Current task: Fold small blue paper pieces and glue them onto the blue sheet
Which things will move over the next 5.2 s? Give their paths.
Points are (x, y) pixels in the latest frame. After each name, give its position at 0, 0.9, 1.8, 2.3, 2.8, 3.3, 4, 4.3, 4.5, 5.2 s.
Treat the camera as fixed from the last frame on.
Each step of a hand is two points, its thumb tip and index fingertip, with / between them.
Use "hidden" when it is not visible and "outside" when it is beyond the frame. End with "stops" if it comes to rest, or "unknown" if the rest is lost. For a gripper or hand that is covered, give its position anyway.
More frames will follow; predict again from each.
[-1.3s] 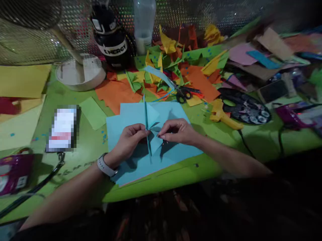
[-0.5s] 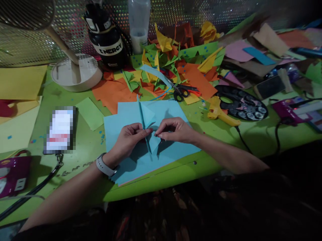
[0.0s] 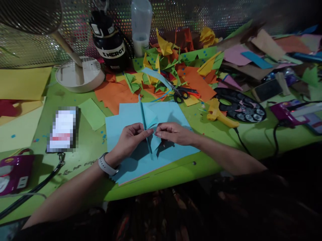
folded light blue origami paper: (150, 127) (158, 112) (163, 108) (163, 108) (162, 110) (163, 110) (160, 109) (160, 108) (161, 108) (153, 116)
left hand: (154, 131)/(144, 135) (155, 132)/(151, 131) (165, 117)/(168, 124) (165, 118)/(168, 123) (164, 119)/(168, 123) (165, 121)/(168, 125) (163, 119)/(165, 125) (161, 116)/(160, 123) (158, 113)/(155, 117) (151, 114)/(150, 116)
right hand: (155, 135)/(158, 138) (158, 124)/(156, 125) (165, 116)/(162, 116) (165, 114)/(162, 115) (163, 114)/(160, 115) (163, 112)/(161, 116) (174, 105)/(171, 107) (168, 110)/(169, 107) (166, 111)/(166, 112) (170, 112)/(164, 121)

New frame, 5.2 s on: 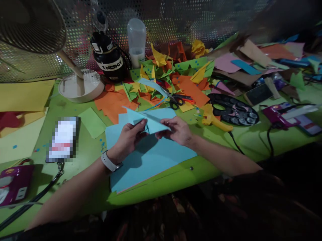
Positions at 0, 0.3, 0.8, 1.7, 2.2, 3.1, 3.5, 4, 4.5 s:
folded light blue origami paper: (149, 123) (149, 127) (148, 129) (145, 130) (146, 129) (143, 126) (141, 125) stops
left hand: (147, 121)/(147, 124) (151, 127)/(150, 127) (149, 126)/(149, 132) (149, 125)/(143, 120) unknown
right hand: (165, 119)/(160, 128) (152, 131)/(160, 138) (149, 134)/(163, 141) (157, 141)/(148, 141) (158, 139)/(149, 141) (154, 142)/(150, 140) (150, 135)/(156, 135) (151, 130)/(157, 133) (151, 129)/(159, 128)

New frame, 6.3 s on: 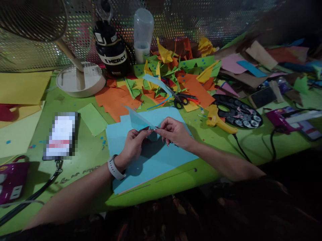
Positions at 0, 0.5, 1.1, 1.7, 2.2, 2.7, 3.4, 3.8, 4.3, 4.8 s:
left hand: (153, 130)/(152, 134) (154, 131)/(153, 135) (155, 129)/(155, 134) (154, 127)/(150, 137) (155, 129)/(151, 137) (154, 127)/(152, 133) (154, 127)/(151, 135) (155, 127)/(156, 123) (154, 126)/(155, 124) (153, 125)/(153, 125)
right hand: (155, 132)/(162, 129) (155, 131)/(162, 129) (155, 133)/(162, 131) (161, 131)/(162, 131) (161, 132)/(162, 135) (161, 129)/(162, 134) (155, 134)/(161, 135) (156, 134)/(160, 137) (155, 134)/(162, 137) (151, 140)/(161, 139)

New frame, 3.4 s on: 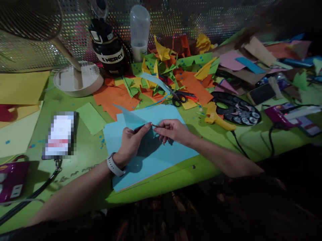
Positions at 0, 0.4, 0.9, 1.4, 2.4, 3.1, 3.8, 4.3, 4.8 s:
folded light blue origami paper: (140, 123) (140, 123) (141, 122) (140, 122) (144, 116) (158, 130) (150, 115) (145, 115) (146, 115)
left hand: (151, 125)/(149, 132) (152, 125)/(154, 121) (151, 123)/(152, 122) (150, 123)/(151, 122) (153, 126)/(153, 125) (162, 150)/(160, 153) (149, 120)/(151, 122) (145, 118)/(145, 124) (144, 117)/(143, 121)
right hand: (153, 132)/(158, 133) (153, 132)/(158, 135) (152, 132)/(160, 135) (148, 137)/(158, 137) (154, 131)/(162, 135) (158, 131)/(166, 131) (160, 121)/(158, 128) (156, 128)/(152, 135) (165, 124)/(165, 133)

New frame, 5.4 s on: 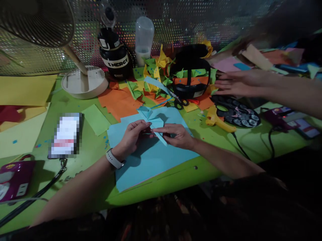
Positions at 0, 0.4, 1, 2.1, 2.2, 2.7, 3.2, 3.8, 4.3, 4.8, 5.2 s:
left hand: (150, 123)/(148, 128) (155, 125)/(152, 131) (155, 125)/(152, 130) (155, 126)/(156, 129) (155, 126)/(157, 129) (156, 128)/(157, 129) (157, 130)/(157, 131) (157, 130)/(157, 131) (157, 129)/(157, 132) (156, 126)/(154, 133) (153, 124)/(153, 129)
right hand: (162, 137)/(152, 132) (163, 138)/(154, 134) (161, 135)/(157, 136) (158, 131)/(163, 131) (158, 131)/(163, 131) (158, 130)/(163, 132) (158, 131)/(163, 133) (158, 130)/(164, 133) (157, 131)/(164, 134) (156, 132)/(161, 132) (163, 127)/(163, 122)

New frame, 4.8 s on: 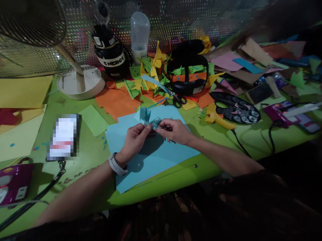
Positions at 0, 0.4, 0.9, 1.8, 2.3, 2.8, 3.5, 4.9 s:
folded light blue origami paper: (149, 120) (147, 119) (148, 119) (147, 118) (149, 118) (155, 123) (156, 123) (151, 129)
left hand: (154, 126)/(153, 133) (150, 123)/(151, 129) (152, 125)/(153, 131) (149, 124)/(149, 128) (152, 124)/(151, 128) (156, 128)/(154, 136) (153, 125)/(153, 127) (143, 133)/(140, 134)
right hand: (155, 131)/(160, 131) (161, 126)/(161, 121) (155, 130)/(160, 133) (156, 130)/(160, 134) (157, 128)/(162, 134) (164, 119)/(167, 130) (159, 124)/(164, 131) (161, 127)/(163, 127)

